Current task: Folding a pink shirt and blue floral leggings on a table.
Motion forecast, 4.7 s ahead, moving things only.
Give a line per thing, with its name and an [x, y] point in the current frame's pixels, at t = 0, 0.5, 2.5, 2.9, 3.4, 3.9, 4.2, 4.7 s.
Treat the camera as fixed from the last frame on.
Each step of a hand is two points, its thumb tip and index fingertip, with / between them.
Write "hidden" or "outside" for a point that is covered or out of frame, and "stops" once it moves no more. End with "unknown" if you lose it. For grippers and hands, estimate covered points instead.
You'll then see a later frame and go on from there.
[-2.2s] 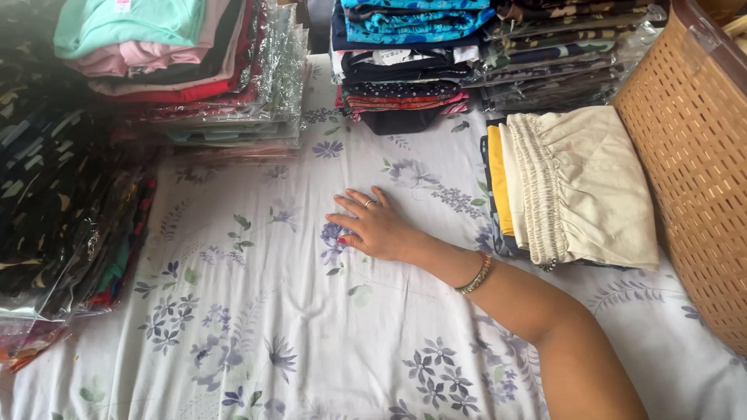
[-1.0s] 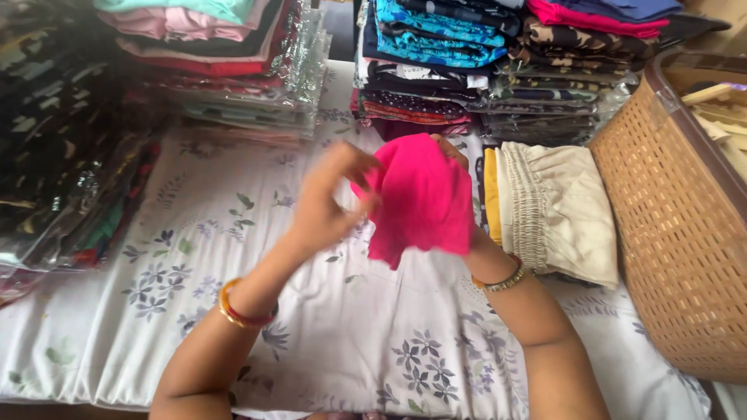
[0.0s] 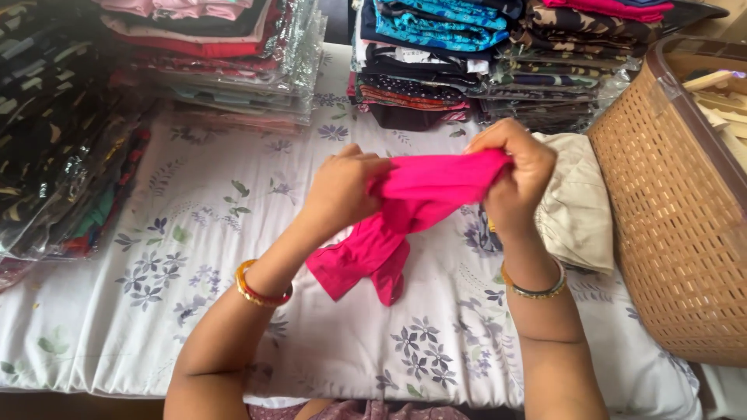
pink studded shirt: [403, 210] [423, 214] [327, 204] [322, 190] [316, 186] [313, 224] [317, 246] [337, 243]
left hand: [378, 189]/[386, 167] [415, 186]/[417, 133] [110, 161]/[43, 66] [229, 122]/[221, 58] [226, 252]/[229, 205] [173, 301]/[188, 277] [194, 267]/[216, 212] [195, 143]/[208, 138]
right hand: [473, 148]/[468, 155] [452, 165]/[455, 135] [592, 117]/[587, 112] [480, 144]/[474, 128] [442, 234]/[419, 215] [474, 263]/[456, 258] [480, 245]/[446, 204] [442, 137]/[430, 119]

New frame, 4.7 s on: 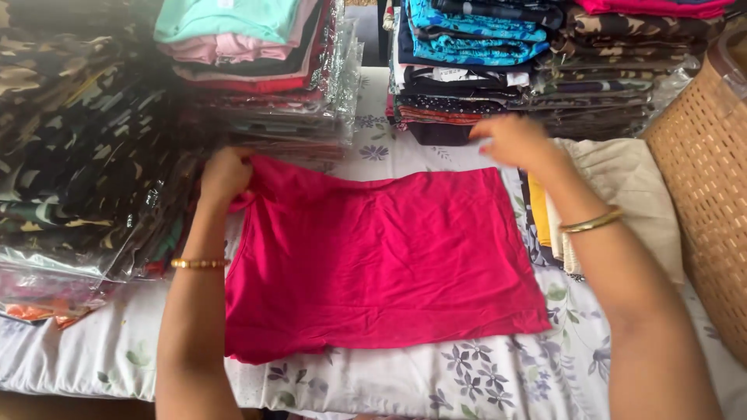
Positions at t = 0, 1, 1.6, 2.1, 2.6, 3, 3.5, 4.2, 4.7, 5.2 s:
pink studded shirt: [379, 257] [367, 252] [370, 256] [366, 266] [371, 248] [361, 250] [361, 243] [371, 252] stops
left hand: [246, 163]/[258, 158] [214, 157]/[220, 151] [233, 169]/[228, 155] [225, 195]/[238, 161] [237, 177]/[241, 162] [217, 268]/[215, 249] [317, 236]/[326, 209] [254, 189]/[260, 180] [261, 194]/[263, 182] [257, 185]/[262, 170]
right hand: [486, 150]/[473, 132] [477, 184]/[460, 168] [496, 184]/[491, 181] [489, 193]/[478, 184] [489, 161]/[479, 161] [445, 222]/[434, 201] [350, 287]/[340, 219] [450, 209]/[436, 198] [438, 229]/[443, 223] [459, 187]/[454, 171]

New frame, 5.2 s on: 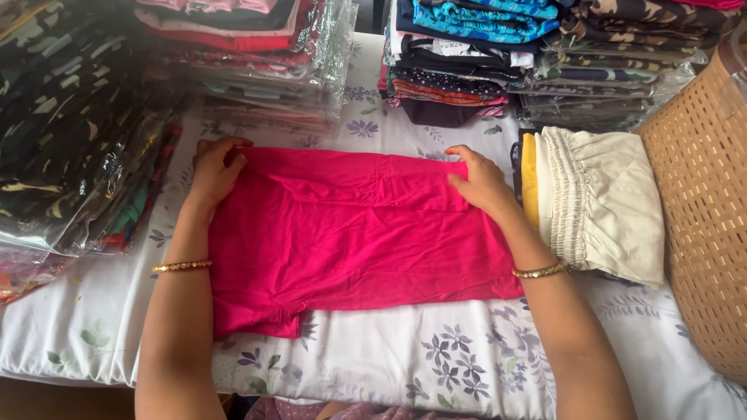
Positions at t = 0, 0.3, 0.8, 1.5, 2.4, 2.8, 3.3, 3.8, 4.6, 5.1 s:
pink studded shirt: [356, 231] [357, 232] [362, 231] [362, 231] [362, 231] [366, 229] [369, 211] [372, 208] [352, 213] [368, 212]
left hand: [241, 160]/[247, 144] [237, 157]/[242, 135] [300, 202]/[307, 187] [313, 196]/[309, 185] [221, 337]/[216, 256] [214, 322]/[229, 288] [220, 211]/[226, 189] [227, 233]/[222, 198] [218, 232]/[213, 229] [252, 239]/[251, 213]
right hand: [454, 172]/[450, 155] [463, 174]/[458, 159] [452, 190]/[448, 174] [459, 211]/[449, 196] [490, 294]/[470, 263] [512, 296]/[502, 275] [493, 241]/[489, 229] [313, 329]/[289, 299] [372, 209]/[349, 172] [457, 203]/[451, 184]

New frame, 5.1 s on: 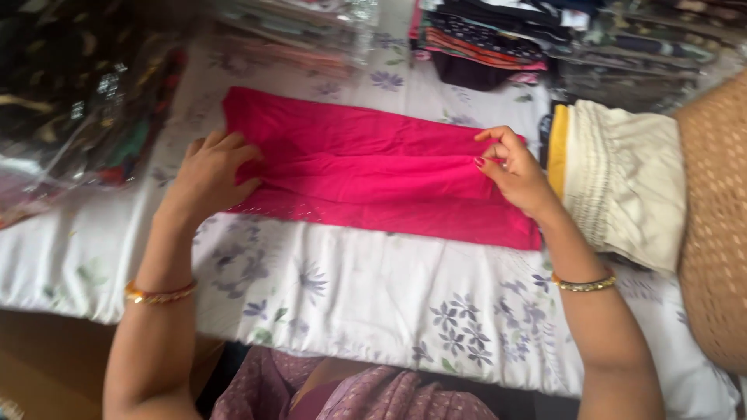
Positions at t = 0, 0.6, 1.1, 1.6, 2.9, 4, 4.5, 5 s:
pink studded shirt: [379, 169] [375, 174] [374, 173] [374, 170] [377, 180] [370, 186] [360, 171] [290, 161]
left hand: [257, 184]/[258, 156] [251, 188]/[250, 165] [229, 190]/[243, 175] [375, 215]/[397, 179] [538, 256]/[557, 244] [508, 263]/[524, 240] [439, 223]/[437, 217] [221, 216]/[210, 188]
right hand: [474, 169]/[471, 147] [473, 226]/[466, 210] [526, 212]/[511, 209] [435, 237]/[426, 189] [527, 150]/[519, 140] [527, 161]/[501, 158] [471, 127]/[461, 121] [261, 86]/[253, 76]

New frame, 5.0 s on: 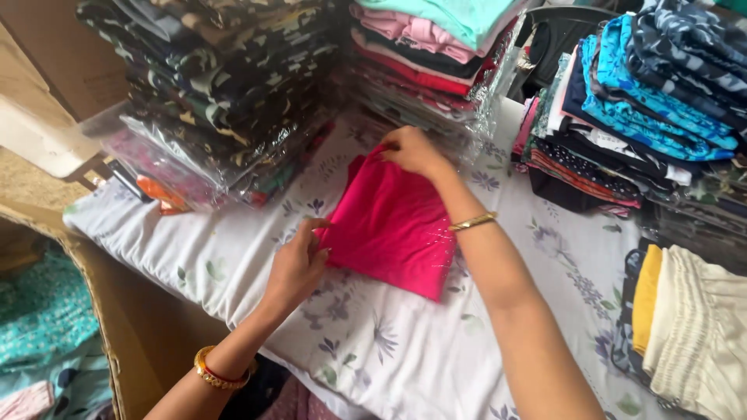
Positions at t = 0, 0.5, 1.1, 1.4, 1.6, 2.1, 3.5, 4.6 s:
pink studded shirt: [391, 222] [382, 215] [513, 251] [568, 276] [615, 257] [538, 302] stops
left hand: [328, 250]/[328, 225] [327, 232]/[310, 226] [426, 212]/[452, 181] [508, 200]/[529, 192] [521, 236]/[538, 239] [492, 239]/[505, 231] [464, 301]/[487, 278] [537, 287]/[559, 257]
right hand: [385, 156]/[381, 147] [366, 163]/[358, 147] [630, 254]/[634, 224] [675, 274]/[686, 254] [670, 328]/[680, 315] [625, 296]/[626, 281] [591, 372]/[588, 338] [534, 296]/[556, 267]

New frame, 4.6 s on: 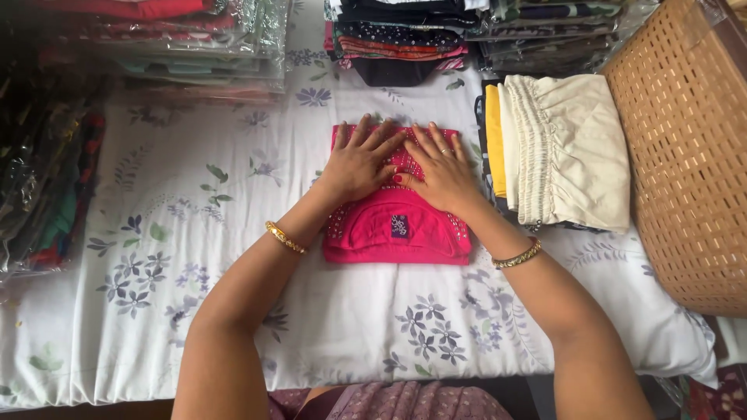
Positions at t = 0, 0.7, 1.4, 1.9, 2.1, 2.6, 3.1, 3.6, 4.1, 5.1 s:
pink studded shirt: [398, 196] [398, 196] [389, 199] [394, 232] [394, 232] [380, 174] stops
left hand: [396, 170]/[402, 131] [352, 261]/[364, 206] [326, 241]/[350, 239] [383, 211]/[389, 162] [361, 185]/[350, 138] [330, 121]/[320, 105] [375, 158]/[378, 119] [361, 200]/[365, 159] [335, 247]/[360, 200] [372, 174]/[368, 130]
right hand: [398, 179]/[408, 141] [435, 256]/[424, 205] [464, 244]/[440, 237] [399, 202]/[393, 171] [418, 177]/[410, 143] [425, 125]/[434, 109] [388, 165]/[386, 137] [412, 202]/[404, 161] [445, 229]/[422, 202] [395, 172]/[391, 137]

